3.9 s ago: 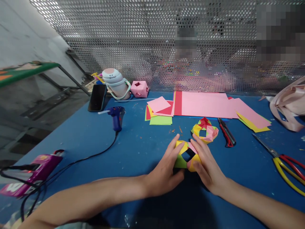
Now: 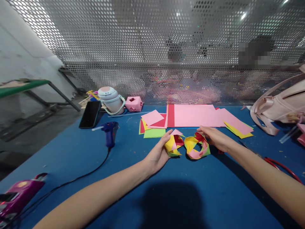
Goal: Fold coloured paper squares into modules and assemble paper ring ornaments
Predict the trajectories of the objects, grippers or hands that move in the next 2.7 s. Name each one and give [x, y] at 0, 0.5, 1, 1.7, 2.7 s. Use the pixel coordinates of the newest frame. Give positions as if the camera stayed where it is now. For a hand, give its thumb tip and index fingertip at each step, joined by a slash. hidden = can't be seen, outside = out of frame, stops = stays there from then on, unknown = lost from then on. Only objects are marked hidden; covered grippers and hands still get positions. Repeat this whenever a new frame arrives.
yellow, pink and green paper ring: [174, 144] [173, 147] [166, 157] [167, 161] [167, 158]
multicoloured paper ring with red section: [197, 146] [189, 152] [180, 162] [180, 163] [186, 161]
left hand: [170, 136]/[173, 129] [170, 140]/[172, 132] [167, 152]/[171, 140] [170, 155]/[172, 142] [167, 153]/[168, 140]
right hand: [199, 127]/[196, 132] [195, 152]/[191, 137] [184, 172]/[183, 148] [179, 172]/[185, 146] [189, 175]/[192, 149]

